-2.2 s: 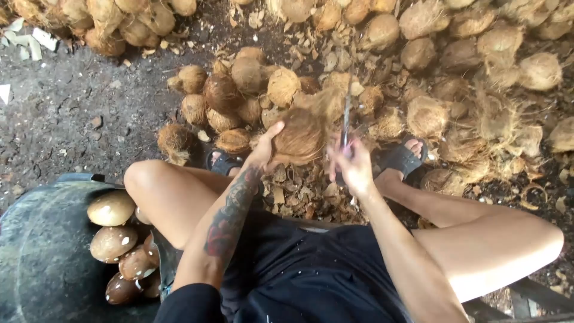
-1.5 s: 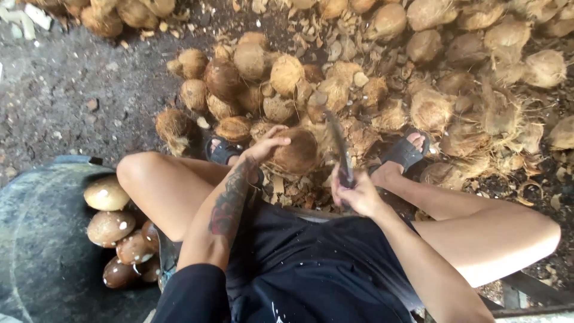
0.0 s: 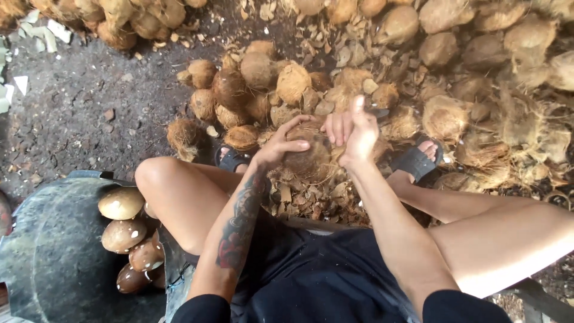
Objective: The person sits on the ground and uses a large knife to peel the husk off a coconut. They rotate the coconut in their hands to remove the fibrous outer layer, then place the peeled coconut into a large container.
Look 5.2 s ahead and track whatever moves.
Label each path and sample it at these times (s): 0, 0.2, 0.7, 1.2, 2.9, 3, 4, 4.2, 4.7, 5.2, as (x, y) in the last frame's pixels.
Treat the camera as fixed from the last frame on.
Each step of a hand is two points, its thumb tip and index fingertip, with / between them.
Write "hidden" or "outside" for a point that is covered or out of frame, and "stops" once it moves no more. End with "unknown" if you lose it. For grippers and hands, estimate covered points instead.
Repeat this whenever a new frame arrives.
brown coconut: (308, 149) (308, 148) (334, 178) (347, 163) (341, 163) (337, 160) (275, 136) (273, 137) (281, 132) (285, 132)
large curved knife: (375, 115) (375, 115) (375, 115) (375, 115) (375, 115) (375, 115) (375, 115) (375, 115) (356, 127) (330, 130)
piece of fibrous coconut husk: (339, 151) (348, 141) (342, 162) (393, 101) (573, 71) (494, 98) (487, 139) (484, 134) stops
left hand: (312, 151)/(319, 121) (293, 148)/(315, 108) (338, 176)/(350, 126) (327, 156)/(329, 132) (330, 145)/(343, 148) (317, 146)/(331, 150) (259, 121)/(271, 122) (253, 119)/(269, 120) (251, 116)/(275, 117) (254, 116)/(281, 112)
right hand: (369, 99)/(349, 138) (411, 92)/(374, 131) (343, 79)/(340, 135) (493, 41)/(449, 78) (552, 100)/(550, 80) (481, 118)/(502, 86) (492, 157)/(499, 154) (523, 113)/(550, 105) (341, 149)/(349, 150) (350, 145)/(344, 163)

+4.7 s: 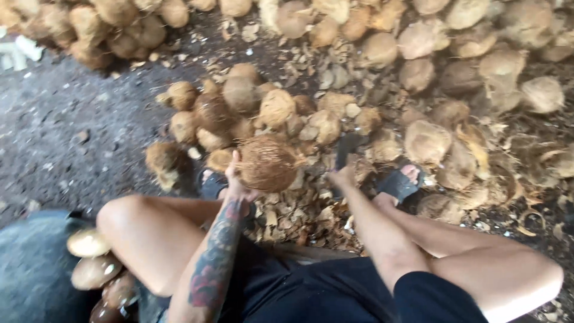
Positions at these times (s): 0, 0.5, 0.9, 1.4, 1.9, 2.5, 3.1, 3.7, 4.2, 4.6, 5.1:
brown coconut: (267, 163) (272, 164) (275, 174) (276, 179) (276, 183) (278, 185) (275, 185) (275, 185) (280, 180) (265, 184) (271, 186)
large curved knife: (342, 154) (333, 196) (301, 231) (301, 227) outside (369, 322) (371, 297) (396, 317) (361, 237) (311, 237) (320, 232)
left hand: (236, 149)/(261, 148) (239, 149)/(267, 144) (260, 161)/(272, 155) (261, 164)/(277, 160) (260, 172)/(271, 164) (257, 170)/(273, 167) (254, 167)/(267, 167) (257, 165)/(270, 164) (258, 163)/(268, 160) (242, 161)/(268, 159) (254, 167)/(264, 168)
right hand: (327, 172)/(335, 172) (338, 190)/(332, 207) (306, 246)/(310, 257) (306, 245)/(312, 254) outside (305, 273)/(308, 279) (313, 287)/(321, 295) (318, 273)/(324, 283) (319, 253)/(323, 264) (319, 254)/(323, 261) (320, 247)/(320, 249)

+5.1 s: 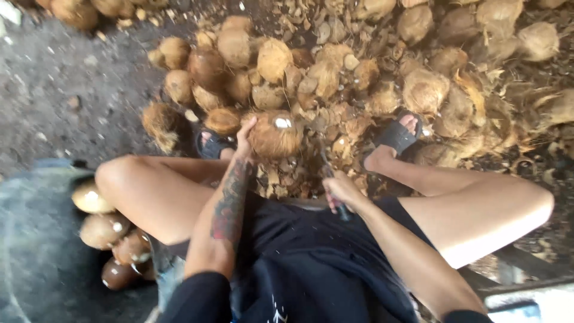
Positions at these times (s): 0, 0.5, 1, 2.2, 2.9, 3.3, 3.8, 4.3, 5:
large curved knife: (326, 167) (307, 158) (386, 187) (379, 186) (314, 160) (352, 168) (333, 159) stops
left hand: (256, 115)/(266, 117) (248, 114)/(266, 110) (253, 118)/(268, 117) (253, 118)/(268, 118) (254, 116)/(271, 115) (258, 118)/(272, 118) (254, 112)/(274, 117) (243, 109)/(271, 113) (244, 109)/(262, 111)
right hand: (326, 189)/(325, 192) (315, 188)/(318, 188) (320, 182)/(318, 183) (321, 182)/(318, 179) (314, 186)/(318, 197) (321, 192)/(326, 198) (327, 187)/(329, 194) (334, 188)/(338, 192) (330, 193)/(331, 198)

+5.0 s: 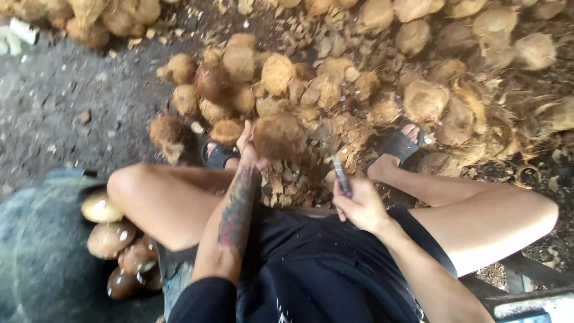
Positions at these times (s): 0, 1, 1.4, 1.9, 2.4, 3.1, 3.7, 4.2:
large curved knife: (339, 170) (313, 169) (417, 237) (348, 149) (337, 167) (336, 161) (324, 175) (321, 171)
left hand: (250, 119)/(268, 120) (255, 123)/(268, 124) (252, 128)/(266, 131) (263, 119)/(284, 122) (252, 119)/(273, 118) (255, 118)/(272, 117) (267, 122)/(283, 123) (258, 123)/(277, 121)
right hand: (336, 200)/(337, 204) (326, 202)/(329, 205) (340, 209)/(338, 212) (336, 196)/(341, 205) (330, 192)/(330, 196) (327, 190)/(330, 198) (322, 210)/(324, 211) (319, 195)/(322, 197)

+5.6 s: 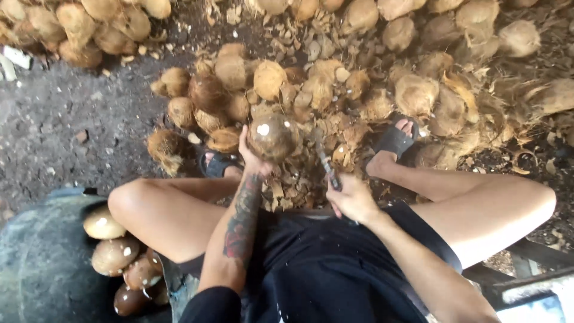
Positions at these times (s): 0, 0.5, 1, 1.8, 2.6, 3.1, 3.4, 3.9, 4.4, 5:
brown coconut: (273, 137) (276, 137) (280, 142) (278, 141) (284, 152) (276, 145) stops
large curved knife: (326, 163) (331, 173) (318, 170) (313, 164) (314, 167) (447, 194) (326, 172) (322, 178) stops
left hand: (247, 125)/(267, 122) (248, 120)/(270, 119) (260, 123)/(275, 125) (257, 125)/(270, 124) (274, 132)/(281, 138) (252, 130)/(270, 129) (256, 128)/(275, 128) (249, 128)/(266, 126) (256, 130)/(269, 130) (253, 127)/(269, 129)
right hand: (326, 193)/(334, 204) (332, 200)/(334, 203) (320, 200)/(325, 213) (322, 197)/(326, 199) (328, 197)/(325, 191) (355, 206)/(333, 199) (325, 195)/(331, 201) (317, 196)/(328, 211) (314, 187)/(317, 169) (325, 194)/(326, 195)

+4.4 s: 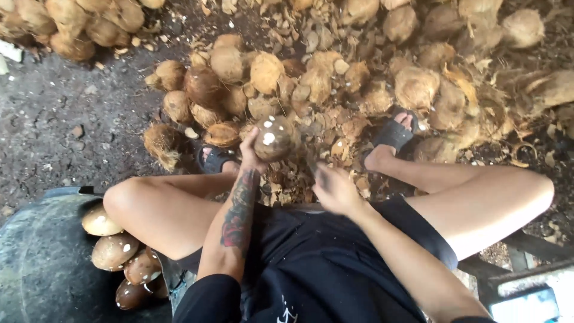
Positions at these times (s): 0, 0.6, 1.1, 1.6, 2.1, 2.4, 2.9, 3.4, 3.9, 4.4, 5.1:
brown coconut: (275, 138) (273, 139) (276, 139) (273, 144) (277, 138) (280, 132) (273, 132) (273, 132) (277, 124) (275, 138) (277, 139)
large curved knife: (317, 170) (319, 171) (354, 176) (390, 189) (356, 132) (319, 173) (305, 156) (400, 191) (334, 138) (319, 159) (452, 167)
left hand: (254, 125)/(267, 124) (251, 122)/(267, 124) (258, 122)/(268, 124) (256, 123)/(267, 128) (259, 125)/(265, 126) (260, 122)/(266, 118) (262, 128)/(259, 112) (266, 125)/(258, 106) (251, 120)/(267, 101) (252, 118)/(267, 121) (264, 121)/(275, 125)
right hand: (313, 183)/(315, 164) (324, 190)/(325, 190) (323, 183)/(322, 185) (327, 179)/(329, 186) (328, 174)/(330, 179) (315, 192)/(322, 183) (317, 180)/(318, 179) (322, 183)/(327, 187) (322, 162)/(330, 161) (325, 189)/(329, 198) (337, 180)/(345, 185)

